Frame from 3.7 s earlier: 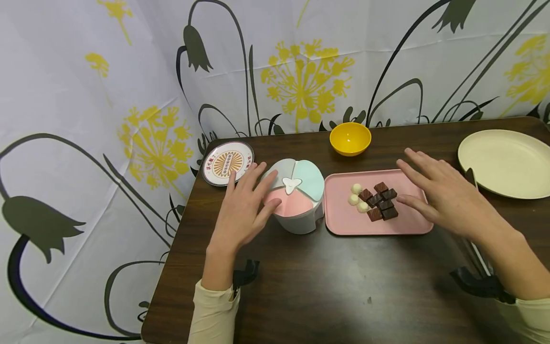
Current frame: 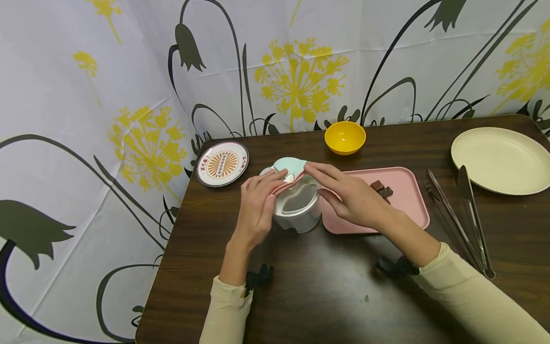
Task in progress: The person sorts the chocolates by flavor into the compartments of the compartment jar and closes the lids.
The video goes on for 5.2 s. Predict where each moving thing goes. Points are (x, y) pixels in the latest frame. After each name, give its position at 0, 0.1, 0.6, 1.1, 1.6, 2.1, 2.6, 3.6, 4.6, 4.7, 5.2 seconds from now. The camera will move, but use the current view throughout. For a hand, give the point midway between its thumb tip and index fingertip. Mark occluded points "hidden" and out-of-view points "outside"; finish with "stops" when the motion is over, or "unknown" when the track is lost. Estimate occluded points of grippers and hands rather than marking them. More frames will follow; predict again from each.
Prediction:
metal tongs: (462, 221) (462, 221) (462, 221) (462, 221) (462, 221) (462, 221) (462, 221) (461, 213) (452, 202) (444, 202) (417, 216)
right hand: (301, 182) (302, 182) (299, 180) (299, 177) (301, 180) (326, 186) (411, 192) (450, 213) (445, 206) (439, 208) (419, 225)

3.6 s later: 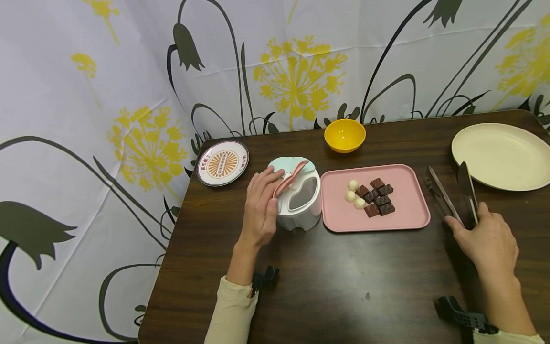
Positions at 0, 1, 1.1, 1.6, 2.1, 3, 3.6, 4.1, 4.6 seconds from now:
metal tongs: (462, 210) (453, 198) (444, 199) (417, 214) (414, 215) (419, 208) (379, 198) (342, 199) (340, 199)
dark chocolate piece: (388, 208) (388, 208) (388, 208) (388, 208) (388, 205) (391, 192) (344, 184) (308, 190) (305, 192)
right hand: (450, 210) (446, 203) (439, 205) (419, 223) (415, 224) (422, 216) (382, 205) (348, 202) (345, 203)

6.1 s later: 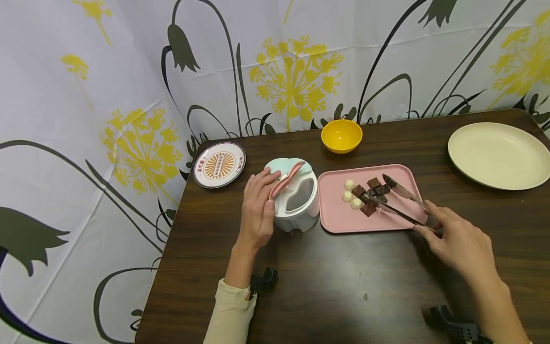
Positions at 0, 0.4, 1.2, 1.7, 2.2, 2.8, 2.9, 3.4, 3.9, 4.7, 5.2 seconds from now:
metal tongs: (406, 204) (408, 206) (416, 205) (414, 199) (382, 196) (338, 201) (336, 201) (336, 202) (355, 196) (408, 194) (409, 198)
dark chocolate piece: (379, 200) (384, 197) (396, 191) (387, 183) (348, 179) (305, 190) (304, 190) hidden hidden hidden hidden
right hand: (406, 213) (409, 214) (416, 214) (416, 207) (386, 205) (343, 208) (340, 208) (340, 208) (357, 205) (408, 201) (409, 204)

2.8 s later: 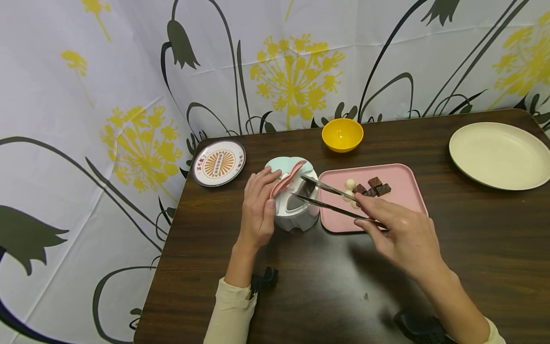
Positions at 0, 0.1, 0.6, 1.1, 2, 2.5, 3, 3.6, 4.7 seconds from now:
metal tongs: (339, 201) (338, 201) (338, 202) (357, 196) (409, 194) (410, 197) (410, 199) (413, 201) (404, 191)
dark chocolate piece: (383, 189) (383, 189) (383, 189) (383, 189) (383, 189) (383, 189) (383, 189) (391, 185) (376, 171)
right hand: (344, 207) (342, 208) (341, 207) (359, 204) (409, 200) (410, 204) (410, 206) (409, 206) (404, 201)

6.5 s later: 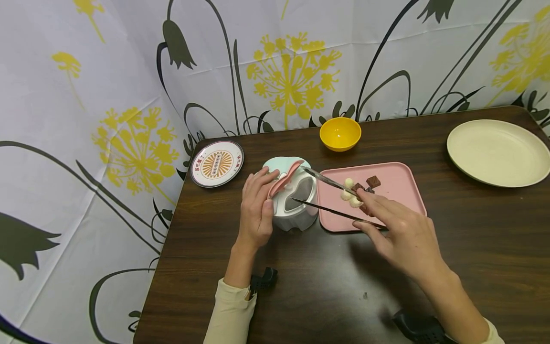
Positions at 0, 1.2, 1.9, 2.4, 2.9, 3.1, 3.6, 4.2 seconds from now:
metal tongs: (342, 202) (391, 200) (390, 200) (391, 198) (391, 200) (391, 201) (393, 201) (402, 198)
dark chocolate piece: (368, 193) (368, 193) (368, 193) (368, 193) (368, 193) (368, 193) (373, 187) (379, 183)
right hand: (345, 206) (390, 208) (389, 208) (390, 206) (389, 209) (391, 208) (392, 209) (401, 206)

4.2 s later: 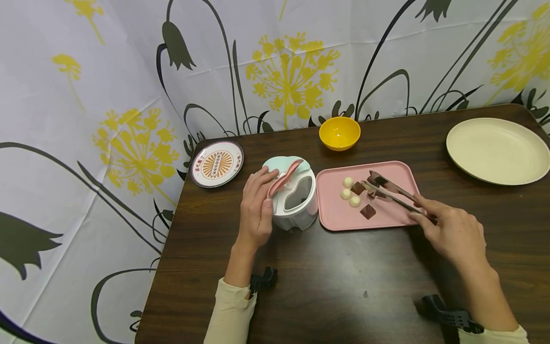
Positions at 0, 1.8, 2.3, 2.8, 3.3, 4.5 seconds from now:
metal tongs: (401, 197) (412, 191) (398, 189) (355, 196) (334, 197) (335, 202)
dark chocolate piece: (378, 182) (382, 171) (362, 164) (321, 177) (300, 185) (300, 191)
right hand: (401, 205) (411, 200) (400, 197) (363, 204) (342, 207) (341, 208)

